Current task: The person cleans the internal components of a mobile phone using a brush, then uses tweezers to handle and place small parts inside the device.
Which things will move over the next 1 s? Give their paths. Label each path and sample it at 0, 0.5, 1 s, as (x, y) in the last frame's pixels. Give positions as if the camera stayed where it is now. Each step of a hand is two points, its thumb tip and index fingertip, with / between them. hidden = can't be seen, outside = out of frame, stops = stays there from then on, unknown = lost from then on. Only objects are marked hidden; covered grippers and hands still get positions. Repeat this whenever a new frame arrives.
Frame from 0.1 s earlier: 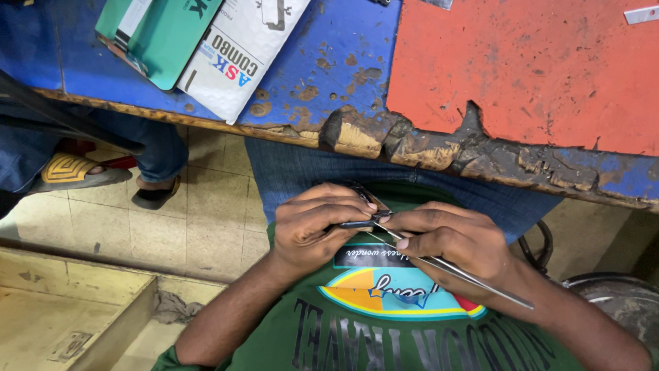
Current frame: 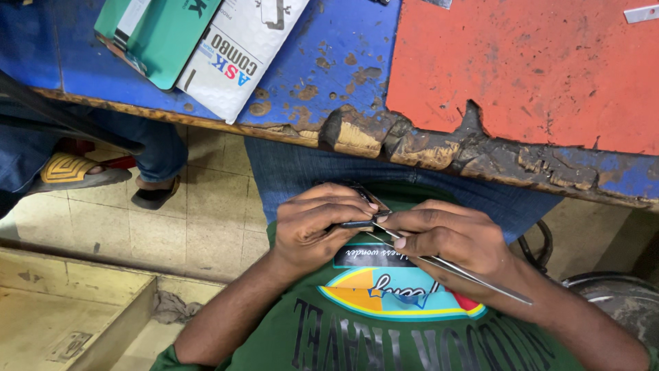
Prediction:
long metal tweezers: (452, 267) (465, 229) (452, 266)
right hand: (395, 248)/(407, 242) (413, 237)/(425, 227) (395, 249)/(402, 242)

